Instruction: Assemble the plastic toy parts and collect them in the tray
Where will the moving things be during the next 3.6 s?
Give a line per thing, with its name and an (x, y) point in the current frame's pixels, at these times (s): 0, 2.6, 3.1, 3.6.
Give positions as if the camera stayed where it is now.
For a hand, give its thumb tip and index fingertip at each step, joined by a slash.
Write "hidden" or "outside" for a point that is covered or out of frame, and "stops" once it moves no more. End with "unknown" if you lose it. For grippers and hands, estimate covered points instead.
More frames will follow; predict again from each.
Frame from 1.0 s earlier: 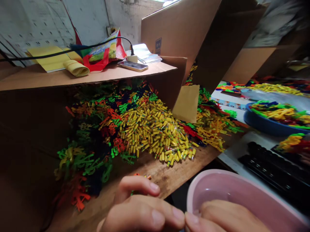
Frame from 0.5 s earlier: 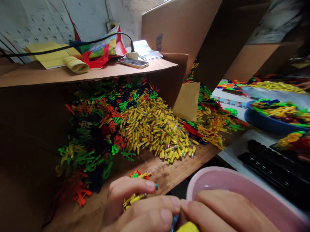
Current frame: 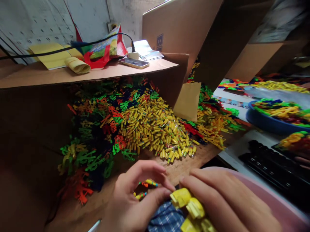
handful of yellow plastic toy parts: (191, 210) (150, 48) (153, 46) (177, 88)
right hand: (193, 198)/(182, 186) (148, 55)/(143, 55) (150, 52)/(146, 53) (166, 97)/(169, 96)

